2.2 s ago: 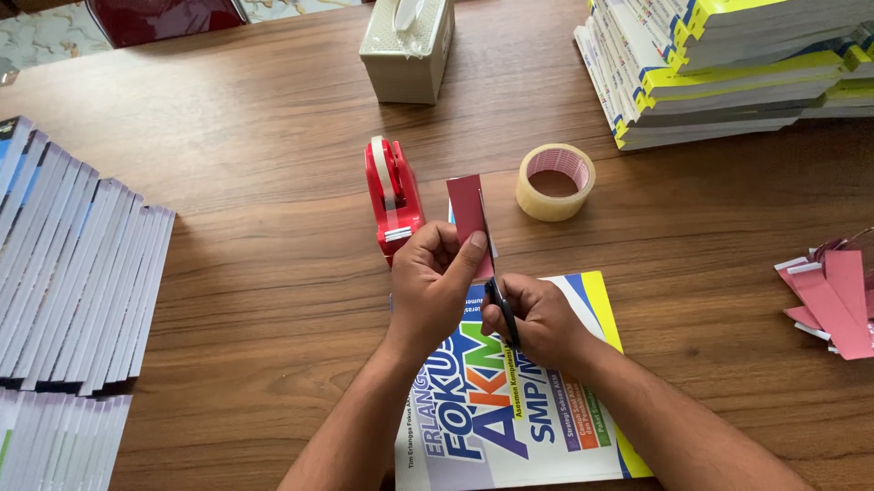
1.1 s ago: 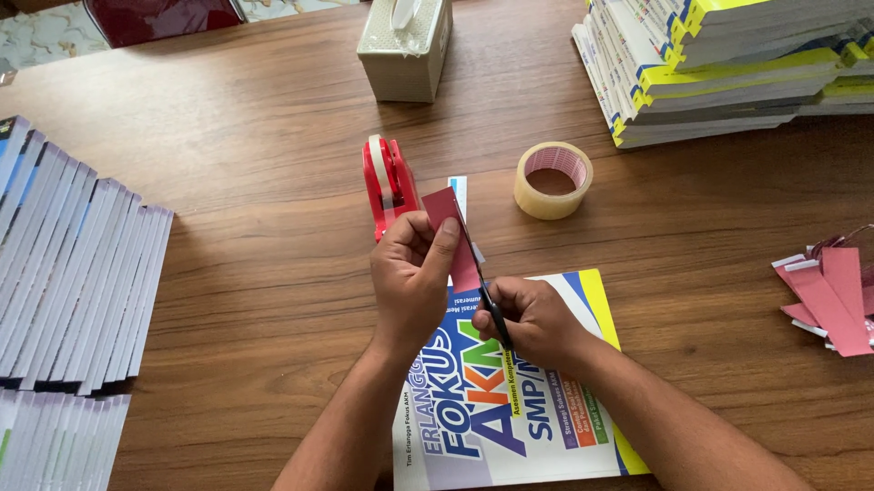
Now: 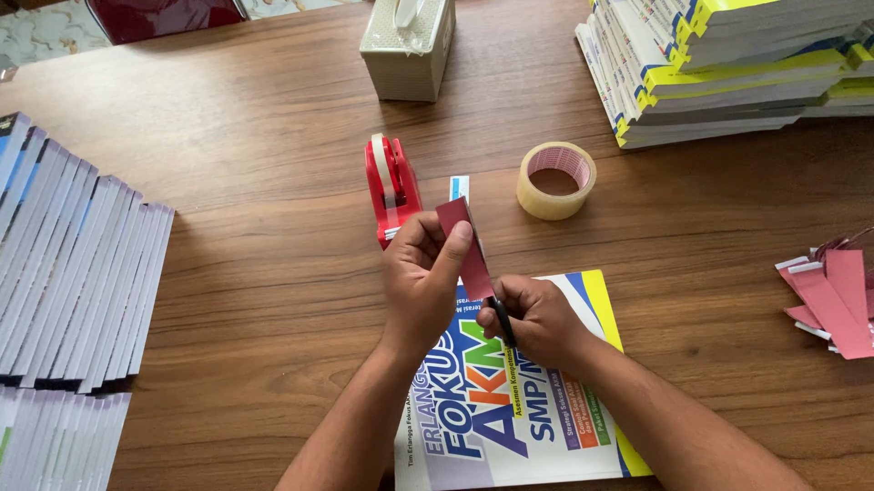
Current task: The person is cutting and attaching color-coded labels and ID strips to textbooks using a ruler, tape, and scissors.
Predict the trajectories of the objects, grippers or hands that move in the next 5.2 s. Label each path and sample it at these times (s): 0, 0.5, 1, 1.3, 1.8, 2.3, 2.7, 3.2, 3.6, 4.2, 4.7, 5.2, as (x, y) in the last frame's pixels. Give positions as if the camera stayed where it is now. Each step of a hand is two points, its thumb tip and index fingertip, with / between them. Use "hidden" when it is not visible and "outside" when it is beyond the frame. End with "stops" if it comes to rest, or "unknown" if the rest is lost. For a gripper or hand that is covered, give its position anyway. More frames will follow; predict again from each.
pink paper strip: (466, 248) (458, 257) (459, 256) (459, 253) (522, 411) (529, 420) (529, 420) (529, 420) (529, 420) (536, 453) (537, 439) (527, 461)
black-handled scissors: (489, 284) (484, 282) (506, 253) (511, 224) (518, 227) (517, 224) (520, 207) stops
blue and silver ruler: (460, 195) (460, 195) (460, 195) (460, 195) (460, 195) (460, 195) (479, 242) (478, 233) (513, 237) (775, 425) (745, 449) (701, 356)
left hand: (465, 225)/(463, 231) (449, 220)/(450, 239) (449, 219)/(452, 237) (454, 219)/(452, 221) (532, 416)/(533, 399) (478, 324)/(457, 296) (483, 315)/(463, 284) (483, 319)/(460, 279) (479, 322)/(467, 283) (562, 480)/(546, 404) (567, 470)/(542, 395) (525, 428)/(526, 409)
right hand: (472, 310)/(487, 323) (472, 317)/(489, 326) (486, 285)/(490, 295) (505, 279)/(524, 238) (541, 256)/(557, 235) (518, 256)/(533, 247) (466, 265)/(491, 254) (493, 260)/(502, 257) (513, 258)/(518, 238) (696, 410)/(685, 368) (674, 437)/(670, 399) (700, 410)/(695, 371)

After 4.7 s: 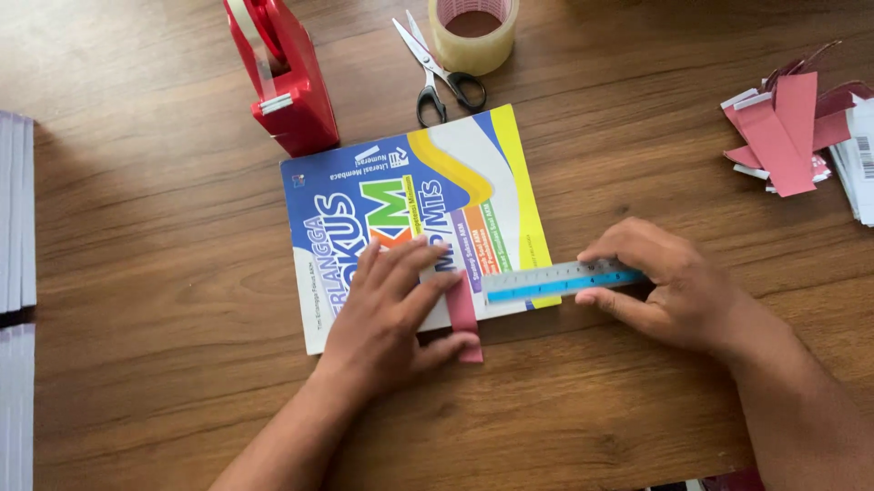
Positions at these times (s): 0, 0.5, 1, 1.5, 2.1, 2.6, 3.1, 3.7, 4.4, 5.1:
pink paper strip: (464, 316) (452, 337) (458, 337) (463, 334) stops
blue and silver ruler: (576, 278) (597, 229) (571, 234) (572, 253) (557, 279) (552, 276) (549, 276) (543, 278) (541, 283) (542, 286)
left hand: (480, 339)/(456, 272) (437, 305)/(437, 287) (453, 304)/(448, 279) (461, 312)/(452, 285) (467, 315)/(455, 285) (464, 314)/(454, 281) (464, 312)/(458, 276) (461, 315)/(455, 276) stops
right hand: (587, 297)/(586, 262) (618, 269)/(618, 232) (599, 278)/(592, 239) (589, 286)/(589, 251) (575, 311)/(568, 276) (567, 310)/(557, 276) (564, 307)/(554, 271) (563, 309)/(552, 270) stops

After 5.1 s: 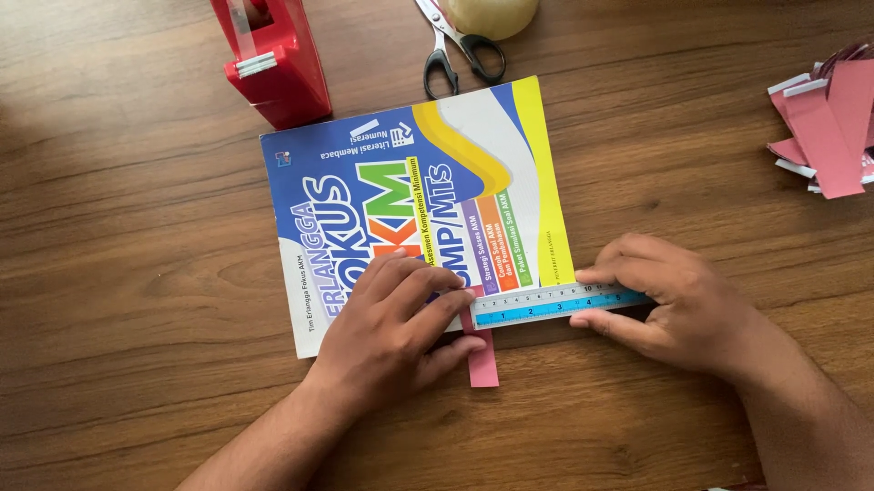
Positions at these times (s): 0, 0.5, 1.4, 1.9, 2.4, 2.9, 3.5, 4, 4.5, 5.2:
pink paper strip: (479, 338) (480, 338) (478, 337) (479, 338) (482, 357) (477, 373) (477, 343) (475, 330) (474, 331) (473, 344)
blue and silver ruler: (571, 300) (571, 301) (571, 300) (662, 203) (662, 208) (665, 235) stops
red tape dispenser: (273, 52) (273, 52) (273, 52) (273, 52) (273, 52) (273, 52) (258, 29) (264, 28) (266, 26) (272, 37)
left hand: (481, 338)/(472, 291) (480, 338)/(473, 290) (478, 340)/(472, 289) (479, 339)/(467, 292) (444, 356)/(471, 309) (451, 367)/(460, 328) (460, 343)/(468, 313) (457, 326)/(463, 309) (456, 323)/(465, 307) (453, 343)/(462, 316)
right hand: (584, 326)/(579, 280) (585, 325)/(579, 280) (583, 325)/(578, 280) (658, 230)/(684, 195) (672, 208)/(700, 155) (353, 157)/(338, 85) (338, 81)/(300, 1) (283, 47)/(309, 56) (287, 40)/(293, 49) (295, 32)/(303, 38)

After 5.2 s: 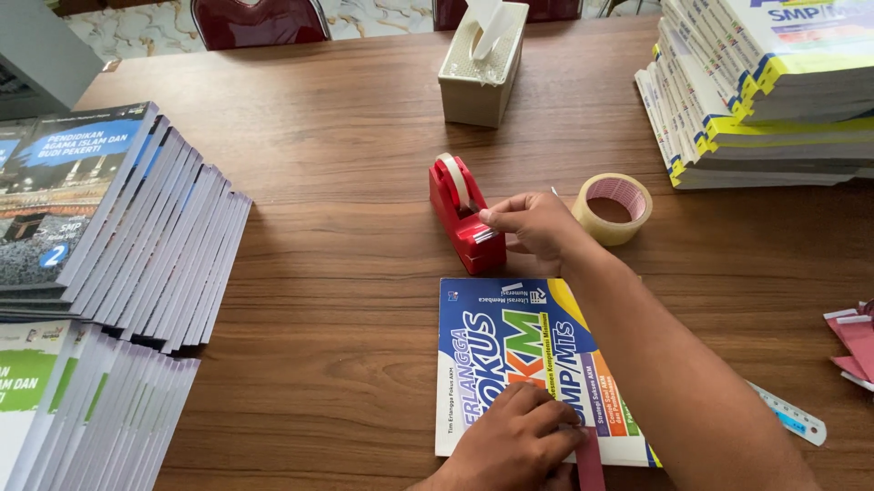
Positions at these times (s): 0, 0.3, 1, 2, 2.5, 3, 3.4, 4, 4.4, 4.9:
pink paper strip: (590, 464) (592, 477) outside outside outside outside outside (592, 490) (593, 485) (590, 474)
left hand: (571, 460)/(581, 435) (576, 467)/(581, 444) (568, 480)/(577, 454) (567, 483)/(578, 452) (570, 482)/(574, 449) (568, 482)/(574, 451) (569, 481)/(577, 447) (565, 482)/(578, 447) (555, 480)/(585, 438) (579, 468)/(583, 434)
right hand: (486, 217)/(487, 220) (485, 221)/(481, 220) (494, 244)/(500, 215) (507, 239)/(507, 249) (495, 245)/(493, 257) (495, 244)/(488, 253) (497, 248)/(491, 260) (546, 329)/(535, 326) (625, 422)/(613, 419) (612, 452)/(618, 458)

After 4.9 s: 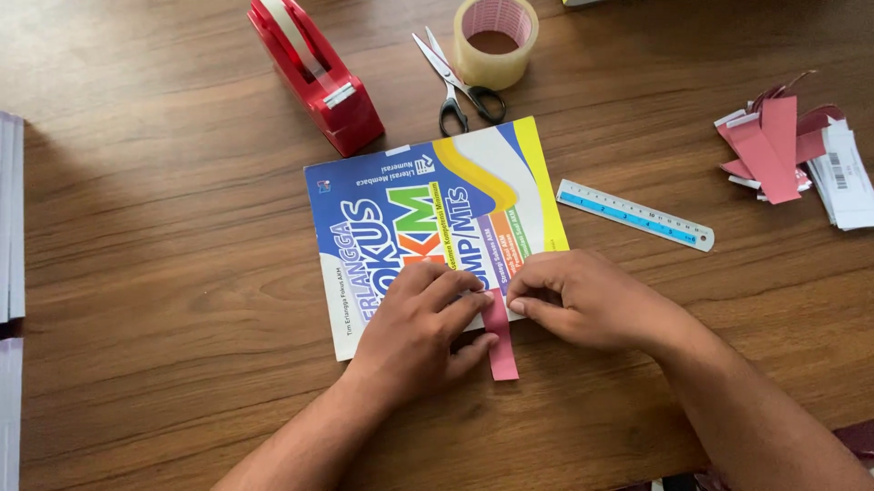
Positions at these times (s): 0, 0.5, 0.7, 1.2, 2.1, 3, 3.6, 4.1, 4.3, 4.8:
roll of clear packing tape: (494, 41) (494, 41) (494, 41) (494, 41) (494, 41) (494, 41) (511, 32) (539, 21) (537, 178) (536, 242)
left hand: (488, 332)/(487, 299) (486, 336)/(485, 303) (484, 335)/(484, 303) (485, 338)/(485, 306) (487, 338)/(486, 305) (497, 344)/(488, 295) (468, 302)/(467, 252) (483, 308)/(477, 259) (509, 304)/(471, 218) (530, 290)/(477, 191)
right hand: (518, 309)/(524, 313) (523, 304)/(524, 316) (520, 308)/(527, 318) (511, 309)/(528, 319) (515, 307)/(540, 314) (519, 294)/(526, 290) (511, 106)/(501, 47) (529, 97)/(521, 70) (537, 237)/(521, 207) (553, 301)/(506, 258)

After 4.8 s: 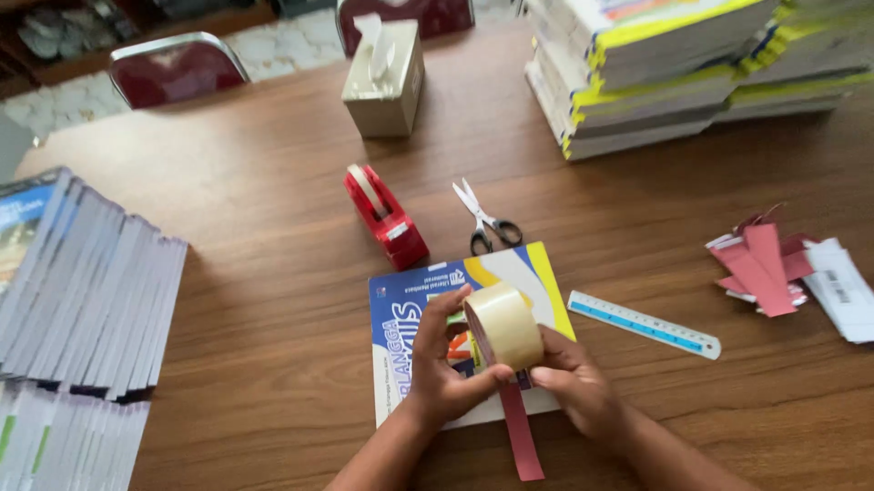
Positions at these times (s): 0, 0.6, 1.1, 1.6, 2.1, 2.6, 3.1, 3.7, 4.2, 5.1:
roll of clear packing tape: (504, 329) (521, 321) (506, 313) (492, 311) (511, 307) (502, 311) (517, 311) (520, 309) (522, 310) (531, 312)
left hand: (513, 369)/(471, 291) (523, 362)/(504, 322) (510, 374)/(474, 285) (482, 339)/(468, 284) (510, 346)/(497, 291) (499, 342)/(477, 306) (490, 334)/(486, 323) stops
right hand: (540, 381)/(501, 344) (564, 369)/(516, 328) (549, 366)/(505, 354) (530, 358)/(499, 356) (519, 363)/(507, 338) (525, 355)/(512, 338) (502, 360)/(495, 342) (501, 354)/(495, 332) stops

